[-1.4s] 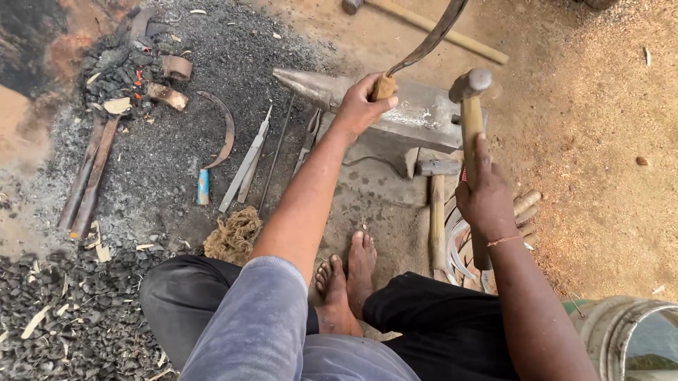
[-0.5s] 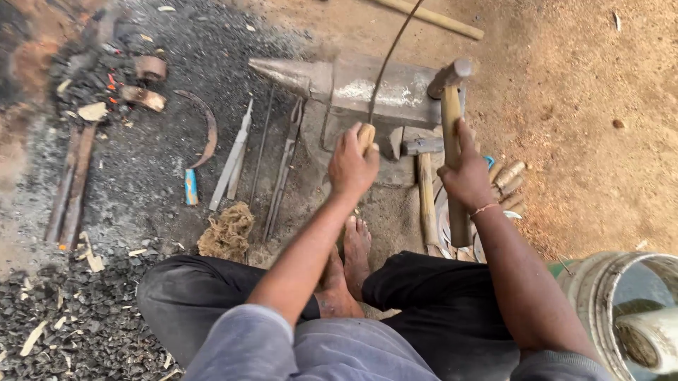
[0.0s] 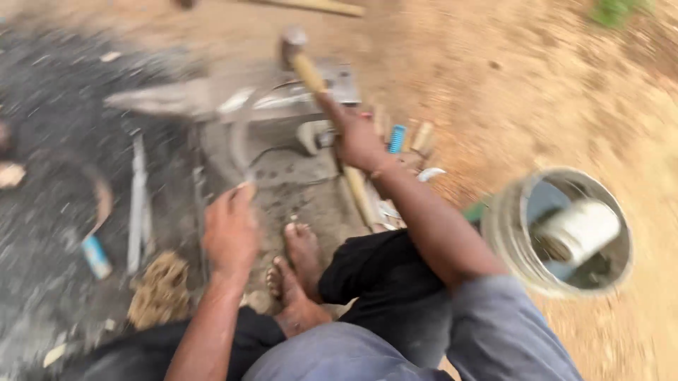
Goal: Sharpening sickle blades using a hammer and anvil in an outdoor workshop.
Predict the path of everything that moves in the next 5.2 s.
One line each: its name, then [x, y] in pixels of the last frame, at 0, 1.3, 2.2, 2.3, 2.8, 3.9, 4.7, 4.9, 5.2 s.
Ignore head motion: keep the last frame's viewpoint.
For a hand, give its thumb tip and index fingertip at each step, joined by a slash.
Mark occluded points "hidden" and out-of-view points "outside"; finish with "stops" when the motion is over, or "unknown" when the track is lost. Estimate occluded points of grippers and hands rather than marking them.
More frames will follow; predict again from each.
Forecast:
wooden-handled hand hammer: [323, 101] [361, 139] stops
sickle with pale wooden handle: [239, 132] [109, 205] [258, 143] [274, 142] [299, 142] [138, 216] [171, 201] [179, 201] [202, 173]
dark sickle with brown wooden handle: hidden [454, 195] [446, 161] [457, 150] [326, 133] [158, 202] [202, 208] [201, 209] [214, 178]
left hand: [251, 212]/[250, 187] [129, 245]/[123, 234] [269, 209]/[259, 198] [281, 200]/[272, 190] [293, 175]/[293, 181] [180, 213]/[161, 208] [205, 257]/[174, 258] [203, 250]/[182, 255] [223, 214]/[205, 210]
right hand: [344, 139]/[329, 94] [511, 185]/[504, 167] [456, 222]/[464, 208] [471, 216]/[477, 199] [363, 183]/[371, 148] unknown

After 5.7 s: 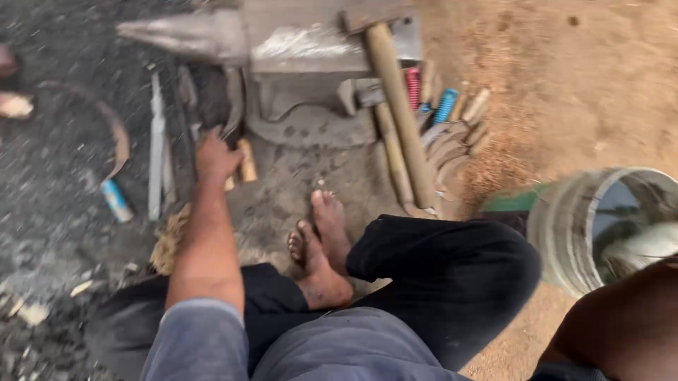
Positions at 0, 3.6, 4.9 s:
sickle with pale wooden handle: [193, 111] [234, 112] [234, 112]
bunch of sickles: hidden [506, 126] [539, 155]
left hand: [242, 156]/[219, 131] [58, 278]/[62, 278] [172, 222]/[150, 212]
right hand: [575, 126]/[581, 63] [505, 151]/[502, 140] [551, 201]/[546, 192]

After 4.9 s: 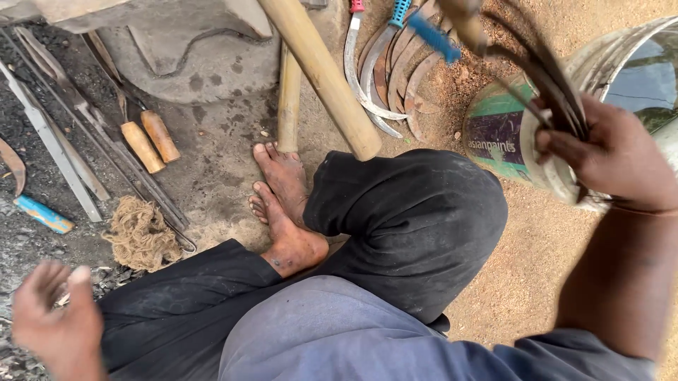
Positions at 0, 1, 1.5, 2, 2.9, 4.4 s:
bunch of sickles: [519, 64] [393, 70] [352, 73] [336, 96] [371, 73] [355, 88]
sickle with blue perforated handle: [381, 42] [381, 42] [381, 42] [381, 42] [439, 93] [397, 30]
sickle with pink perforated handle: [352, 37] [352, 37] [352, 37] [352, 37] hidden [406, 40]
left hand: [82, 274]/[51, 272] [368, 99]/[352, 61] [334, 84]/[339, 92] [328, 94]/[332, 100] [378, 23]/[375, 43] [331, 153]/[329, 130]
right hand: [542, 133]/[534, 120] [414, 48]/[407, 56] [410, 23]/[414, 18] [370, 108]/[383, 82] [454, 19]/[455, 8] [365, 56]/[368, 49]

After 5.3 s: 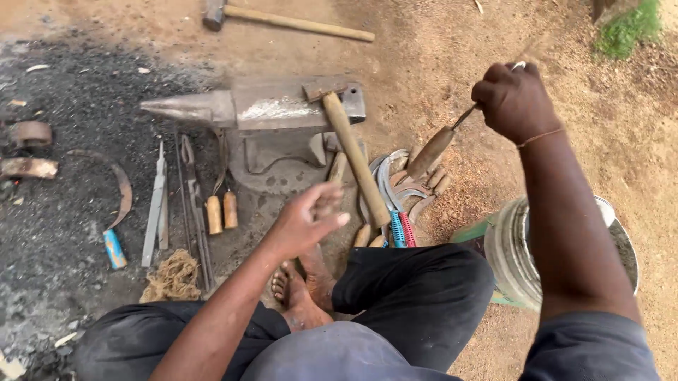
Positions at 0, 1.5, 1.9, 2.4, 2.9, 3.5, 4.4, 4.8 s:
wooden-handled hand hammer: [350, 143] [364, 122] [360, 109] [342, 105] [341, 130] [348, 130] [334, 109] [341, 110]
rusty sickle with tan wooden handle: [466, 114] [264, 146] [274, 131] [271, 135] [286, 119] [304, 138] [258, 151] [258, 148]
left hand: [345, 218]/[338, 184] [282, 212]/[269, 189] [275, 216]/[270, 192] [269, 214]/[267, 187] [308, 192]/[290, 174] [284, 209]/[295, 198] [263, 235]/[257, 211] [262, 239]/[258, 217]
right hand: [475, 101]/[475, 105] [371, 156]/[377, 108] [382, 136]/[383, 80] [356, 154]/[350, 103] [358, 162]/[354, 113] [363, 168]/[359, 114] [356, 153]/[356, 98] [360, 152]/[357, 97]

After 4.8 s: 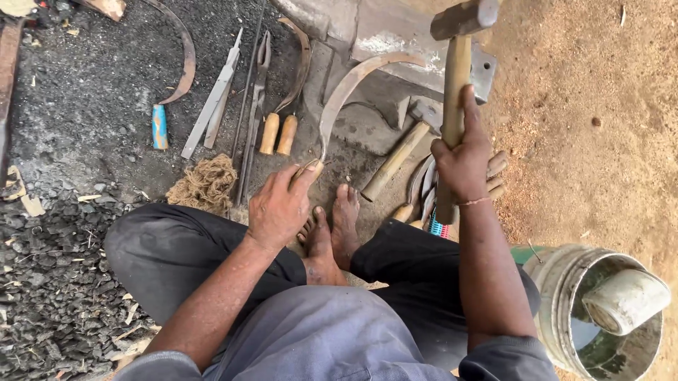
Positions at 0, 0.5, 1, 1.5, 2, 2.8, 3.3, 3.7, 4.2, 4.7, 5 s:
wooden-handled hand hammer: [457, 95] [502, 113] [485, 121] [468, 129] [483, 102] [425, 85] stops
rusty sickle with tan wooden handle: [339, 95] [352, 92] [382, 76] [447, 32] [499, 80] [401, 55] [558, 200] hidden hidden hidden hidden
left hand: [302, 191]/[310, 168] [307, 173]/[307, 144] [347, 137]/[335, 127] [394, 35]/[405, 15] [409, 55]/[426, 29] [416, 78]/[410, 58] [476, 169]/[485, 123] [332, 214]/[329, 192] [352, 269]/[368, 242] [251, 179]/[243, 158] [244, 193]/[238, 174]
right hand: [439, 145]/[468, 86] [468, 153]/[518, 118] outside [446, 178]/[484, 134] [456, 160]/[504, 98] [506, 130]/[541, 107] [559, 174]/[563, 175] [469, 144]/[489, 137] [576, 229]/[585, 228] [515, 262]/[518, 263] [533, 248]/[534, 255]

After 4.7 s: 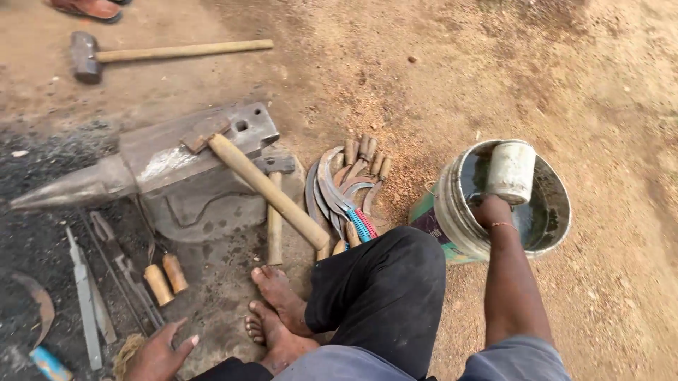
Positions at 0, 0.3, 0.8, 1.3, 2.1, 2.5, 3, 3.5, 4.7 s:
long thin iron poker rod: [117, 280] [117, 280] [117, 280] [117, 280] [136, 267] [124, 270] [63, 334] [177, 290] [83, 366]
left hand: [198, 336]/[183, 320] [204, 351]/[190, 335] [227, 331]/[217, 327] [214, 342]/[205, 347] [178, 320]/[168, 317] [158, 311]/[154, 316] [142, 318]/[152, 308] outside outside
right hand: [474, 210]/[478, 207] [478, 186]/[486, 188] [329, 136]/[322, 130] outside [275, 274]/[253, 268] [273, 272]/[252, 263] [212, 349]/[204, 333] [246, 315]/[238, 309] [212, 344]/[201, 330]

